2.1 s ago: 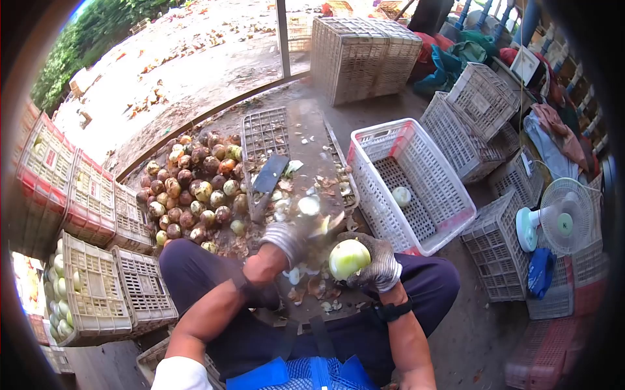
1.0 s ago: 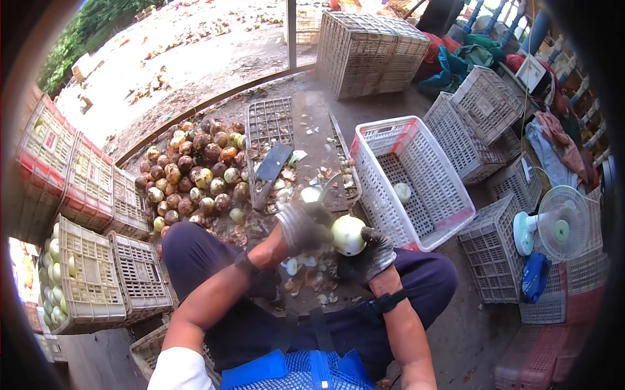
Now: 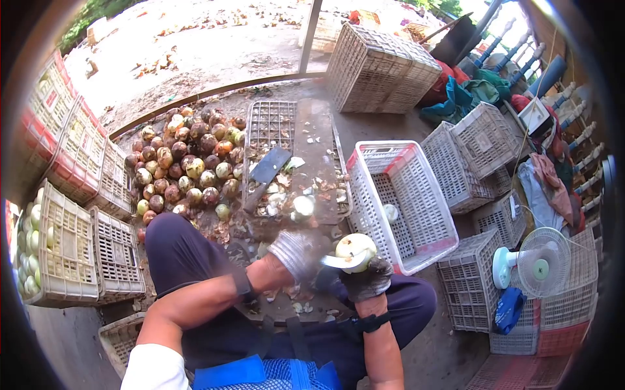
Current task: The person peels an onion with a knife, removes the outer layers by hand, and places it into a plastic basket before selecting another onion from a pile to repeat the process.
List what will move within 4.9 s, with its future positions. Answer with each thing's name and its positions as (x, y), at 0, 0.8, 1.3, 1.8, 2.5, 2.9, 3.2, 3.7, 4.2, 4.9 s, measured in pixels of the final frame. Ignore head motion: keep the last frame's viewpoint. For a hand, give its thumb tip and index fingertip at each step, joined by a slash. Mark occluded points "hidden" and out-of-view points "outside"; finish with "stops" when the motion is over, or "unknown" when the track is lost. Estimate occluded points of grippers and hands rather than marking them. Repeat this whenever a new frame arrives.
pale green peeled onion: (355, 252) (346, 263) (359, 257) (359, 258) (393, 244) (424, 231) (383, 207) stops
curved peeling knife: (334, 261) (340, 241) (334, 255) (333, 257) (323, 221) (321, 205) (167, 100) (202, 162) (214, 181) hidden
left hand: (315, 260)/(327, 246) (317, 256)/(313, 247) (318, 261)/(317, 254) (312, 261)/(321, 250) (310, 243)/(317, 232) (304, 233)/(301, 223) (189, 138)/(193, 134) (185, 207)/(185, 205) (214, 189)/(209, 190) (199, 205)/(199, 205)
right hand: (340, 267)/(347, 249) (366, 259)/(343, 248) (353, 266)/(355, 244) (371, 271)/(359, 241) (413, 245)/(387, 234) (439, 244)/(418, 230) (410, 242)/(395, 235) (328, 240)/(330, 234) (312, 241)/(317, 238) (310, 241)/(310, 237)

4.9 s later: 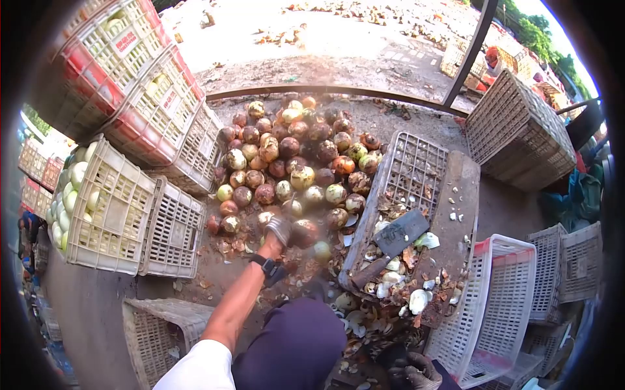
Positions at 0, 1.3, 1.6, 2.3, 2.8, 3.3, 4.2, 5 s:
curved peeling knife: hidden outside outside (394, 382) outside outside (403, 349) (409, 352)
onion with reddish-brown skin: (304, 233) outside outside outside outside outside outside outside
left hand: (293, 227)/(293, 226) outside outside outside/(373, 381) outside/(381, 389) outside (386, 367)/(389, 358) (396, 386)/(408, 368)
right hand: (411, 367)/(412, 357) outside/(417, 377) outside outside outside outside outside outside/(438, 377)

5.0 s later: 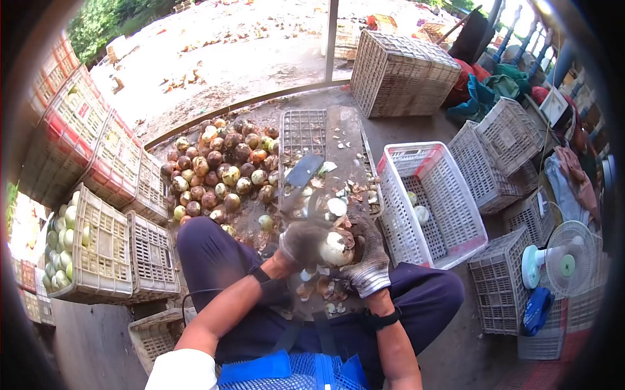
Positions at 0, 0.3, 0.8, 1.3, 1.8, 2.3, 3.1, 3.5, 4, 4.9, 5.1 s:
curved peeling knife: (312, 207) (304, 205) (335, 226) (337, 225) (347, 247) (355, 250) (359, 232) (340, 200) (324, 194) (335, 222) (346, 234)
onion with reddish-brown skin: (337, 247) (341, 243) (349, 247) (348, 255) (368, 246) (365, 244) (398, 239) (373, 249) (361, 246) (376, 246) (379, 248)
left hand: (324, 239)/(327, 225) (326, 246)/(328, 227) (336, 252)/(339, 231) (331, 253)/(331, 240) (342, 265)/(339, 252) (338, 256)/(341, 251) (347, 250)/(349, 236) (346, 240)/(351, 232) (339, 238)/(343, 231) (332, 241)/(328, 231) (339, 250)/(336, 237)
right hand: (326, 266)/(354, 221) (345, 259)/(340, 235) (335, 263)/(350, 230) (340, 268)/(348, 242) (363, 261)/(364, 245) (355, 264)/(363, 243) (397, 255)/(406, 226) (375, 267)/(377, 232) (357, 263)/(365, 239) (384, 257)/(376, 233) (393, 254)/(377, 232)

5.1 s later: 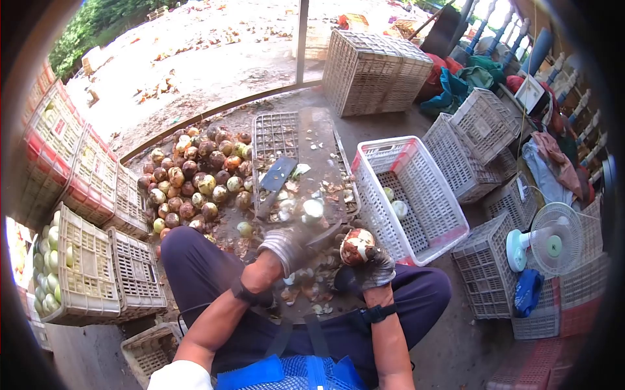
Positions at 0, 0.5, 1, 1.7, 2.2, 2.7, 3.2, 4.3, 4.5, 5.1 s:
curved peeling knife: (323, 235) (333, 263) (334, 258) (337, 251) (312, 218) (329, 266) (323, 256) (319, 231) (312, 228) (317, 224)
onion with reddish-brown skin: (357, 247) (361, 254) (356, 260) (343, 263) (339, 272) (345, 258) (341, 264) (350, 250) (339, 249) (345, 244)
left hand: (317, 252)/(313, 239) (314, 270)/(321, 255) (323, 262)/(324, 251) (331, 264)/(337, 244) (310, 240)/(309, 233) (312, 267)/(317, 260) (312, 260)/(315, 255) (332, 266)/(332, 258) (328, 268)/(330, 253) (331, 265)/(327, 256)
right hand: (372, 252)/(354, 231) (372, 256)/(354, 237) (356, 261)/(344, 242) (335, 277)/(332, 253) (359, 279)/(324, 246) (352, 263)/(339, 241) (349, 273)/(332, 248) (341, 267)/(349, 231) (324, 264)/(343, 227) (338, 261)/(348, 227)

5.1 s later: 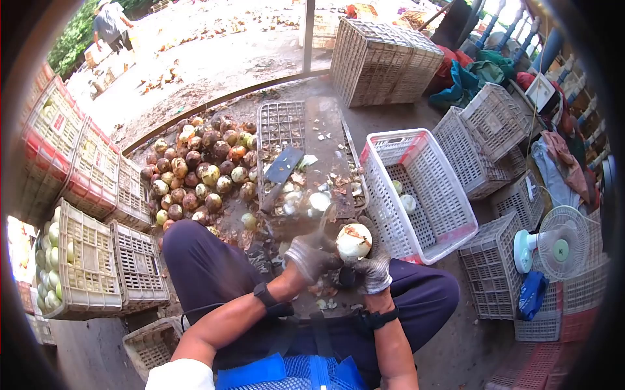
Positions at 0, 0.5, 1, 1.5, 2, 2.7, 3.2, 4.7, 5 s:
curved peeling knife: (324, 220) (332, 241) (343, 256) (333, 239) (338, 252) (336, 252) (323, 232) (342, 251) (327, 230)
onion with reddish-brown skin: (353, 243) (365, 247) (367, 249) (361, 254) (357, 255) (357, 252) stops
left hand: (338, 265)/(334, 255) (327, 260)/(325, 251) (331, 261)/(325, 251) (322, 249)/(318, 240) (328, 259)/(328, 248) (328, 258)/(325, 248) (319, 249)/(327, 228) (327, 254)/(329, 247) (329, 248)/(330, 235)
right hand: (345, 262)/(357, 226) (376, 258)/(364, 231) (381, 254)/(365, 238) (380, 261)/(360, 242) (373, 259)/(353, 242) (355, 265)/(353, 235) (342, 268)/(357, 231) (358, 267)/(357, 232) (360, 270)/(363, 228)

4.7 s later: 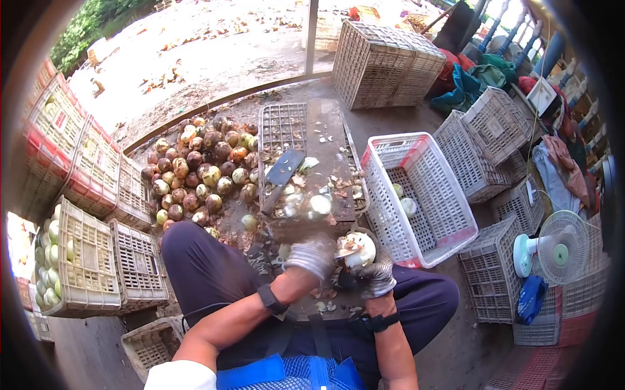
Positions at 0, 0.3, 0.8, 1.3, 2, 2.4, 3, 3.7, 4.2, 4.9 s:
curved peeling knife: (342, 253) (327, 233) (346, 254) (340, 253) (327, 236) (339, 262) (314, 222) (319, 224) (341, 264) (335, 254)
left hand: (327, 257)/(329, 250) (329, 251)/(330, 238) (331, 257)/(330, 251) (337, 258)/(331, 250) (320, 252)/(330, 232) (332, 265)/(331, 257) (314, 244)/(314, 234) (335, 263)/(337, 244) (332, 266)/(331, 256) (329, 258)/(330, 248)
right hand: (358, 270)/(357, 235) (360, 273)/(364, 231) (364, 276)/(366, 238) (352, 261)/(364, 236) (345, 260)/(362, 245) (344, 264)/(362, 237) (355, 267)/(364, 241) (347, 266)/(353, 229) (348, 275)/(357, 237) (352, 269)/(357, 239)

